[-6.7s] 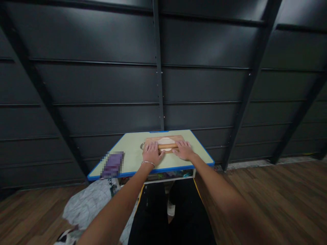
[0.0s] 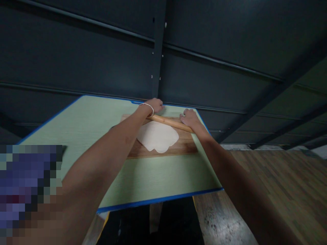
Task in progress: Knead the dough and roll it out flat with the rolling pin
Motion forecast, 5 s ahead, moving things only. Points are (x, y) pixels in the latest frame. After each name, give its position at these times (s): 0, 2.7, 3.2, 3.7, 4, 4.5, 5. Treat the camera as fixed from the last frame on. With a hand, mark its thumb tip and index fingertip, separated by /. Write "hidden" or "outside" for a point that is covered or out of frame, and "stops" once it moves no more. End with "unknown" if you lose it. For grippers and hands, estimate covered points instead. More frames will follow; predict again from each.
wooden rolling pin: (168, 122) (159, 125) (158, 125) (166, 130) (166, 130) (170, 132) (171, 133)
right hand: (180, 115)/(184, 117) (167, 132)/(174, 125) (154, 147)/(158, 125) (160, 173)/(147, 144) (162, 177)/(148, 160) (169, 178)/(155, 160) (161, 183)/(151, 160)

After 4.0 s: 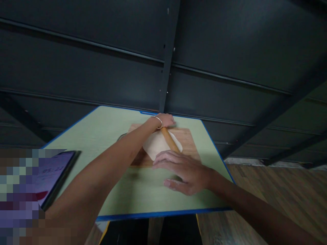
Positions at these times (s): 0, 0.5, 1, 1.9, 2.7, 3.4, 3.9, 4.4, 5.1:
wooden rolling pin: (170, 140) (174, 142) (175, 143) (172, 145) (169, 145) (166, 144) (165, 145) (163, 146) (161, 146)
left hand: (174, 123)/(170, 126) (188, 130)/(181, 132) (196, 129)/(185, 132) (188, 127)/(183, 130) (188, 130)/(180, 130) (182, 127)/(176, 127) (184, 127)/(175, 126) (182, 127)/(176, 127) (179, 130)/(174, 129)
right hand: (164, 189)/(151, 170) (170, 191)/(158, 171) (162, 195)/(154, 171) (147, 209)/(144, 181) (141, 219)/(142, 190) (134, 222)/(138, 192) (128, 221)/(135, 194) (114, 227)/(126, 197) (116, 208)/(132, 193)

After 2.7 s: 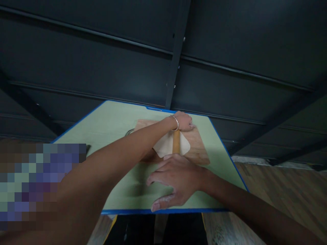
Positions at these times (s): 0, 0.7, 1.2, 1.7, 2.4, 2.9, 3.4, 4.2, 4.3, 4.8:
wooden rolling pin: (176, 142) (173, 141) (172, 142) (170, 143) (168, 142) (167, 142) (167, 142) (165, 142) stops
left hand: (196, 127)/(187, 127) (189, 124)/(182, 123) (192, 123)/(182, 123) (189, 124)/(182, 123) (186, 127)/(180, 126) (182, 124)/(176, 123) (184, 120)/(178, 122) (182, 123)/(176, 122) (181, 123)/(176, 122) (179, 123)/(175, 121)
right hand: (150, 216)/(150, 186) (144, 218)/(146, 188) (138, 217)/(143, 190) (125, 222)/(135, 192) (126, 203)/(140, 188) (141, 199)/(150, 183) (136, 203)/(147, 185) (131, 202)/(153, 185) (130, 203)/(154, 185) (123, 202)/(150, 185)

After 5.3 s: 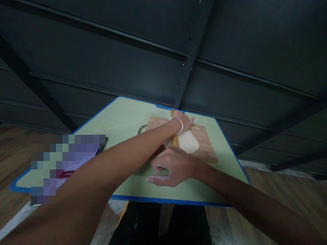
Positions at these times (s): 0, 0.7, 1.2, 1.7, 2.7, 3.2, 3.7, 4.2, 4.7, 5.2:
wooden rolling pin: (175, 139) (174, 139) (173, 139) (171, 139) (170, 137) (166, 137) (164, 136) (164, 137) (162, 137) (159, 136)
left hand: (195, 120)/(187, 123) (196, 117)/(184, 121) (196, 118)/(185, 121) (192, 118)/(183, 120) (191, 114)/(181, 118) (186, 115)/(176, 117) (182, 117)/(173, 117) (183, 119)/(175, 118) (181, 122)/(174, 119) (178, 118)/(169, 118)
right hand: (146, 183)/(164, 174) (150, 183)/(163, 174) (146, 185)/(160, 174) (138, 190)/(153, 175) (136, 190)/(153, 175) (127, 196)/(147, 178) (136, 174)/(149, 169) (126, 189)/(150, 173) (124, 186)/(145, 174) (116, 183)/(142, 172)

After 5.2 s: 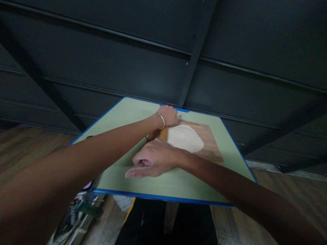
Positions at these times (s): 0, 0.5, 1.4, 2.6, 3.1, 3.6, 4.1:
left hand: (182, 117)/(173, 117) (175, 114)/(168, 117) (179, 117)/(173, 115) (185, 118)/(178, 117) (186, 118)/(180, 117) (189, 118)/(182, 118) (195, 114)/(183, 121)
right hand: (124, 179)/(148, 169) (111, 178)/(137, 170) (123, 179)/(146, 171) (136, 180)/(156, 172) (141, 179)/(159, 172) (146, 178)/(162, 172) (148, 176)/(162, 172)

